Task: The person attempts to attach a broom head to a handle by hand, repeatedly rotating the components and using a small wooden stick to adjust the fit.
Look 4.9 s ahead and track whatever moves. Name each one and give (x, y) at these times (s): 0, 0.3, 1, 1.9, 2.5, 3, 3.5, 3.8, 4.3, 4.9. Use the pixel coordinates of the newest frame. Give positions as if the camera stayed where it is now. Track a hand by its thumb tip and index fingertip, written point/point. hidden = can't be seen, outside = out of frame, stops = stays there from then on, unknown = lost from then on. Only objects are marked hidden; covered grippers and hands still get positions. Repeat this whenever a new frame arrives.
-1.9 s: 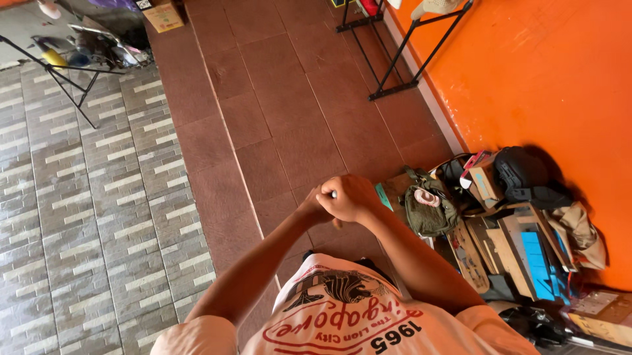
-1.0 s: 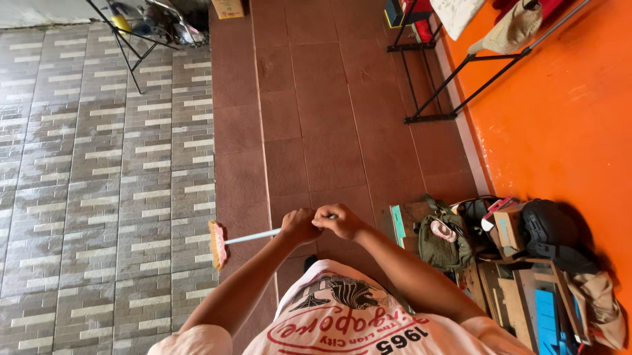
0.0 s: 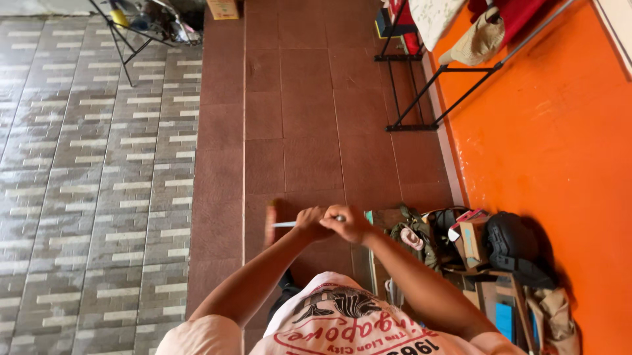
broom with gray handle and pink-orange head: (286, 225) (276, 231) (335, 230) (324, 263) (234, 288) (336, 286) (310, 290) (193, 302) (179, 293) (147, 301)
left hand: (333, 225)/(327, 223) (338, 229)/(332, 223) (336, 237)/(330, 237) (334, 273)/(333, 268) (302, 277)/(299, 273) (340, 297)/(340, 291) (307, 295)/(302, 292) (243, 296)/(241, 289) (198, 288)/(198, 285) (174, 286)/(167, 287)
right hand: (323, 223)/(330, 228) (335, 219)/(343, 228) (320, 243)/(325, 244) (305, 272)/(316, 274) (289, 275)/(296, 283) (315, 297)/(324, 299) (290, 305)/(300, 306) (221, 311)/(230, 308) (159, 313)/(164, 308) (160, 310)/(162, 298)

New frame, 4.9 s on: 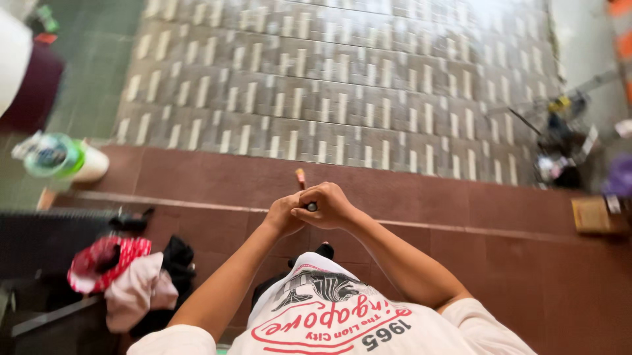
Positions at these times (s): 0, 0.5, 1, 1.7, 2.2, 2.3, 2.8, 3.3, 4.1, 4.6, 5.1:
broom with gray handle and pink-orange head: (304, 191) (220, 314) outside (239, 258) (219, 285) outside (192, 260) outside (128, 228) (90, 198) (58, 125)
left hand: (311, 208)/(311, 200) (241, 309)/(236, 312) outside (252, 246)/(251, 247) (230, 290)/(228, 297) (233, 287)/(233, 293) (206, 245)/(204, 245) (169, 298)/(168, 300) (158, 238)/(156, 232) (96, 206)/(98, 202) (64, 162)/(44, 147)
right hand: (296, 212)/(306, 212) (208, 354)/(212, 342) outside (236, 276)/(242, 270) (219, 306)/(219, 306) (223, 308)/(222, 307) (188, 278)/(192, 273) (154, 311)/(155, 310) (119, 270)/(125, 269) (73, 216)/(78, 212) (54, 130)/(73, 122)

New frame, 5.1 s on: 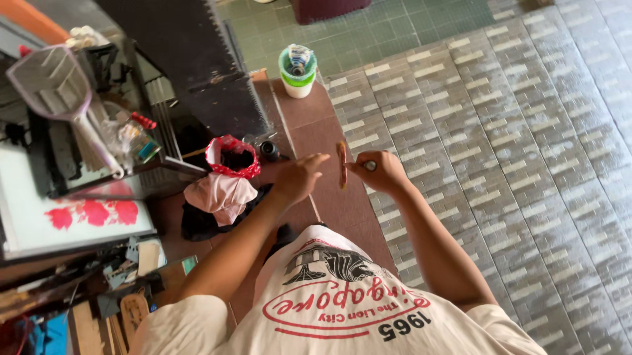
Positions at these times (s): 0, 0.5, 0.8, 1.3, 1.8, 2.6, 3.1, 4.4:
broom with gray handle and pink-orange head: (353, 165) (408, 143) (441, 123) (457, 81) outside outside outside outside
left hand: (320, 174)/(325, 155) (352, 119)/(355, 101) (378, 74)/(385, 56) (410, 51)/(415, 36) outside outside outside outside
right hand: (348, 167)/(361, 171) (420, 128)/(426, 125) (460, 107)/(467, 105) (471, 66)/(475, 66) outside outside outside outside

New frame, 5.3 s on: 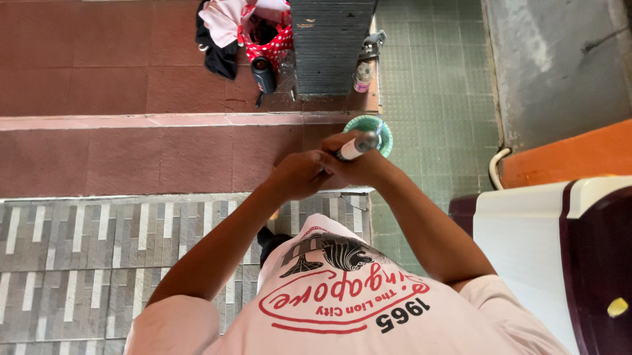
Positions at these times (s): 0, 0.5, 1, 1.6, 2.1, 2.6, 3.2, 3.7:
broom with gray handle and pink-orange head: (341, 157) (289, 120) (285, 77) (247, 73) (209, 63) (246, 111) (206, 122) (212, 130)
left hand: (334, 173)/(330, 169) (309, 142)/(315, 131) (287, 104)/(287, 97) (249, 94)/(251, 86) (216, 84)/(211, 80) (254, 108)/(249, 96) (204, 133)/(199, 128) (208, 124)/(200, 125)
right hand: (314, 159)/(323, 163) (263, 130)/(283, 127) (252, 63)/(271, 75) (215, 66)/(227, 70) (179, 55)/(193, 63) (227, 96)/(220, 92) (194, 127)/(191, 121) (164, 113)/(162, 110)

